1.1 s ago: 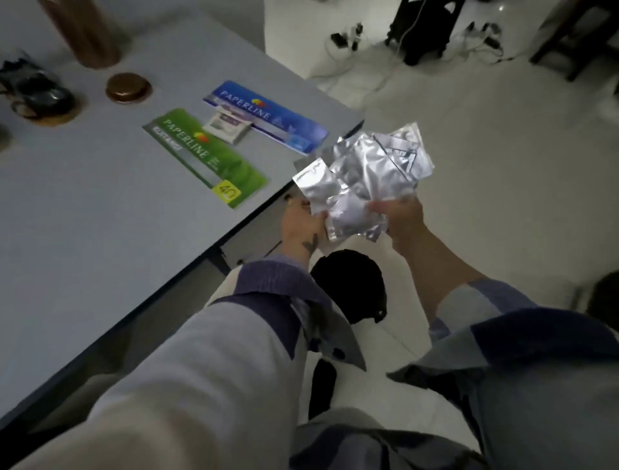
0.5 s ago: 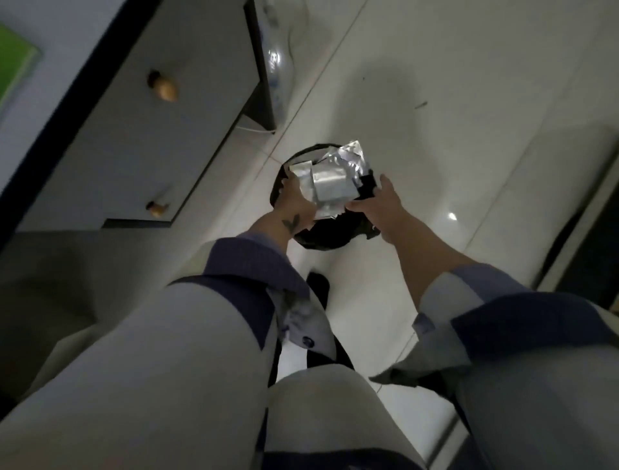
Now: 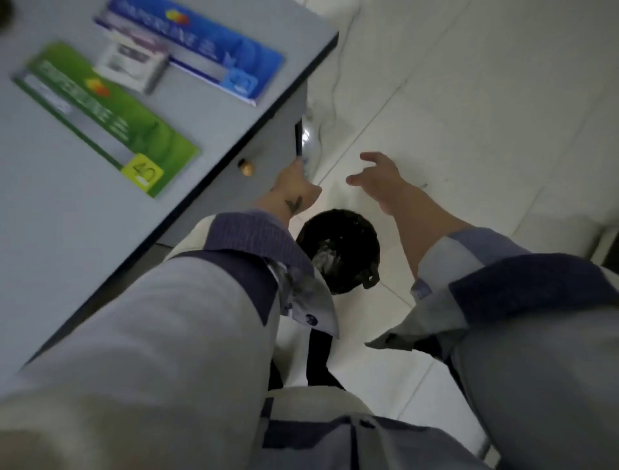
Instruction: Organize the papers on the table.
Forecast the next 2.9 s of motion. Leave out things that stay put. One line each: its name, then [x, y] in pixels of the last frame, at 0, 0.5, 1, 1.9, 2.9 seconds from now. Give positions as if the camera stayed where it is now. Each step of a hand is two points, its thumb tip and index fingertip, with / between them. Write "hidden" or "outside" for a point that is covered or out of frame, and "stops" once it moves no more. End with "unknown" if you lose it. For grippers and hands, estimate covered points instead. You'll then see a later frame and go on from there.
green Paperline booklet: [104, 118] [104, 118] [156, 140] [160, 143] [136, 69]
blue Paperline booklet: [192, 45] [192, 45] [192, 45] [176, 53] outside
small white and purple packet: [133, 60] [133, 60] [129, 61] [134, 26] outside
left hand: [318, 189]/[306, 166] [133, 84]/[116, 58] [89, 94]/[27, 73] [75, 92]/outside outside
right hand: [347, 178]/[360, 156] [214, 58]/[225, 31] [129, 61]/[152, 26] [123, 37]/[156, 1] outside

